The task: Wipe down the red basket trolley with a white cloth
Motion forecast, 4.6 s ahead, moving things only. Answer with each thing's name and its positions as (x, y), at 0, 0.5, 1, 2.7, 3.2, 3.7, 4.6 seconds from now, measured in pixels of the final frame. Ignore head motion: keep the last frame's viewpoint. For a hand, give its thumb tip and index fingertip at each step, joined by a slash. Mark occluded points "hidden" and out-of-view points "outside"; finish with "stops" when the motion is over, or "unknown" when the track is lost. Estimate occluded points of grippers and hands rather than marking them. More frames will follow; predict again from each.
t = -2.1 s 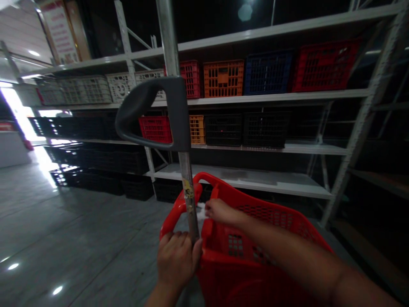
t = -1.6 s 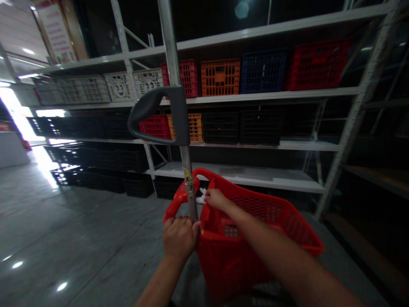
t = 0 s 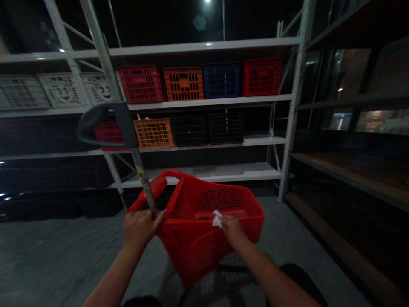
white cloth: (217, 219) (217, 215) (224, 211) hidden hidden hidden (206, 286)
right hand: (222, 223)/(214, 221) (222, 220)/(214, 215) (227, 215)/(221, 211) (208, 191)/(210, 192) (209, 189)/(211, 191) (208, 210)/(208, 212) (210, 278)/(210, 267)

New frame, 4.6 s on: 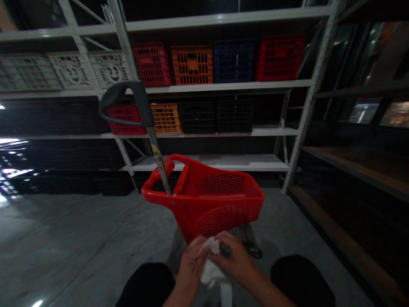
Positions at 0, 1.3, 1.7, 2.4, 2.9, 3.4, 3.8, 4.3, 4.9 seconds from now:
white cloth: (212, 261) (213, 252) (174, 200) (177, 191) (213, 197) (214, 199) (230, 196) (224, 198) (237, 212)
left hand: (209, 247)/(215, 246) (191, 235)/(194, 237) (171, 189)/(165, 191) (173, 188)/(166, 194) (175, 188)/(169, 193) (170, 189)/(164, 194) (175, 185)/(169, 192) (172, 185)/(166, 188) (216, 207)/(215, 200)
right hand: (215, 254)/(215, 245) (218, 239)/(206, 229) (184, 200)/(174, 189) (179, 201)/(173, 191) (217, 202)/(211, 194) (221, 205)/(213, 196) (235, 201)/(228, 193) (230, 204)/(221, 195) (241, 224)/(232, 213)

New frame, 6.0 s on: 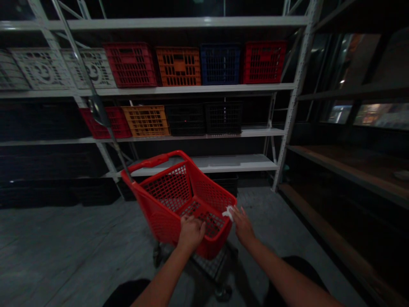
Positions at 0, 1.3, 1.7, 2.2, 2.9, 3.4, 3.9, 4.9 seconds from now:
red basket trolley: (183, 205) (182, 214) (181, 216) (181, 218) (184, 217) (186, 216) (188, 215) (181, 215)
white cloth: (228, 213) (225, 217) (212, 204) (219, 235) (207, 225) (209, 197) (191, 252) (185, 217)
left hand: (204, 222)/(203, 230) (216, 239)/(210, 237) (215, 246)/(210, 251) (209, 253)/(204, 258) (197, 255)/(190, 262) (189, 263)/(181, 266) (184, 272)/(174, 264) (178, 234)/(172, 236)
right hand: (234, 222)/(226, 212) (227, 226)/(224, 221) (215, 205)/(214, 207) (219, 241)/(220, 240) (210, 228)/(205, 227) (210, 196)/(207, 198) (193, 261)/(186, 262) (189, 217)/(186, 220)

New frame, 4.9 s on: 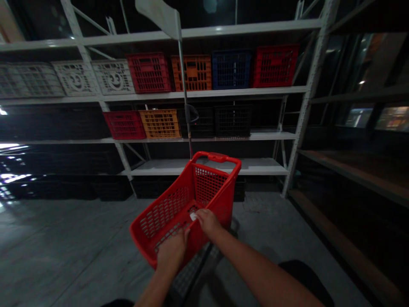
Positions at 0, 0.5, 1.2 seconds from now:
white cloth: (194, 216) (242, 174) (257, 177)
left hand: (188, 232)/(182, 234) (169, 239)/(164, 242) (167, 234)/(163, 237)
right hand: (198, 216)/(195, 218) (245, 177)/(242, 178) (258, 185)/(255, 182)

